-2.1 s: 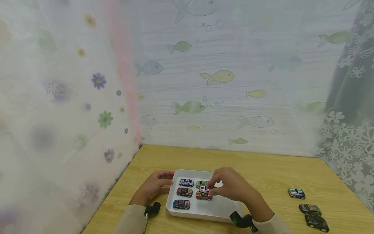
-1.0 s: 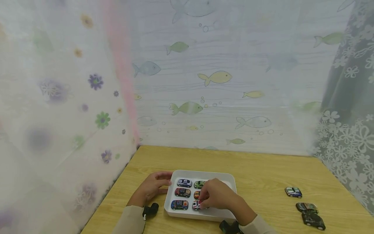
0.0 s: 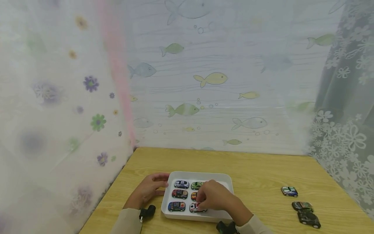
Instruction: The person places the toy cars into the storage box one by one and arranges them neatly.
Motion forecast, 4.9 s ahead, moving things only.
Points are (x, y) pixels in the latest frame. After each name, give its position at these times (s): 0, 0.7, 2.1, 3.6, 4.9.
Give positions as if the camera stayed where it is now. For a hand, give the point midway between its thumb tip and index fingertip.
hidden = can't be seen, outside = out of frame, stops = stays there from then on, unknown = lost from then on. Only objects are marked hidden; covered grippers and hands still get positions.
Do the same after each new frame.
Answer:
white, green and blue toy car: (289, 191) (289, 191) (289, 191) (289, 191) (280, 189)
right hand: (196, 207) (212, 192) (278, 177) (282, 188) (274, 187)

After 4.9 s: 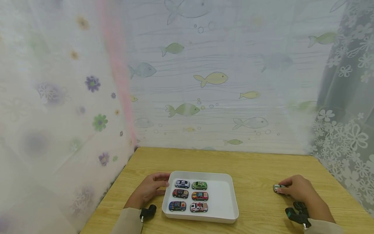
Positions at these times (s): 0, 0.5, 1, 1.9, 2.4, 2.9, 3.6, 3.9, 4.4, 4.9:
white, green and blue toy car: (280, 189) (272, 187) (264, 185) (245, 171) (234, 167) (226, 172) (221, 182) (220, 184) stops
right hand: (275, 187) (266, 185) (259, 184) (241, 173) (232, 167) (225, 173) (219, 181) (219, 183) stops

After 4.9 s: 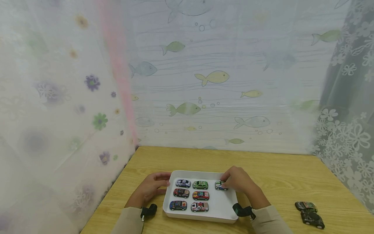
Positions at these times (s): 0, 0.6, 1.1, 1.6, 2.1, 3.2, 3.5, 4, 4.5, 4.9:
dark green patterned toy car: (306, 206) (306, 206) (306, 206) (306, 206) (306, 206) (303, 207) (298, 207) (286, 205) (274, 204) (268, 203)
right hand: (220, 184) (221, 180) (233, 176) (257, 181) (283, 187) (300, 206) (295, 205) (284, 204) (272, 202) (267, 202)

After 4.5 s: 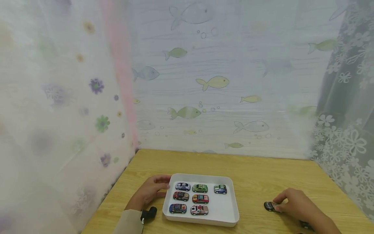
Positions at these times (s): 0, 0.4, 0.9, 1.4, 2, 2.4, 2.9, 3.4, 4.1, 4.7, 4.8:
dark green patterned toy car: (273, 207) (267, 205) (262, 205) (252, 194) (239, 182) (228, 180) (222, 185) (220, 190) (219, 194) (220, 197) (220, 197)
right hand: (271, 206) (266, 205) (261, 205) (251, 198) (238, 185) (229, 183) (222, 187) (220, 191) (219, 196) (221, 198) (221, 199)

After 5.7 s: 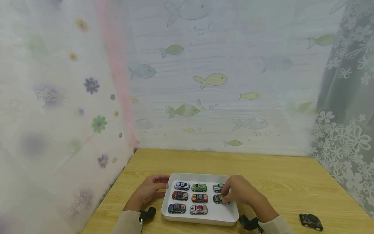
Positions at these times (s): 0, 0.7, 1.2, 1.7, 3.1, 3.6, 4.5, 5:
black toy car: (311, 222) (311, 222) (311, 222) (311, 222) (311, 222) (311, 222) (311, 221) (304, 214)
right hand: (221, 200) (221, 196) (243, 191) (281, 201) (301, 210) (303, 213) (308, 219) unknown

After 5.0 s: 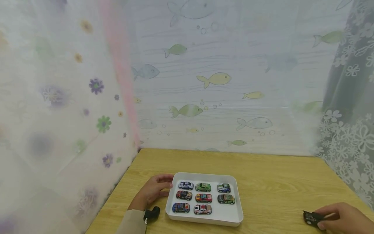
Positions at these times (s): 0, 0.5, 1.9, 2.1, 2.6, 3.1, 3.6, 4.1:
black toy car: (310, 215) (303, 208) (262, 193) (256, 191) (242, 195) (232, 201) (228, 204) (227, 208)

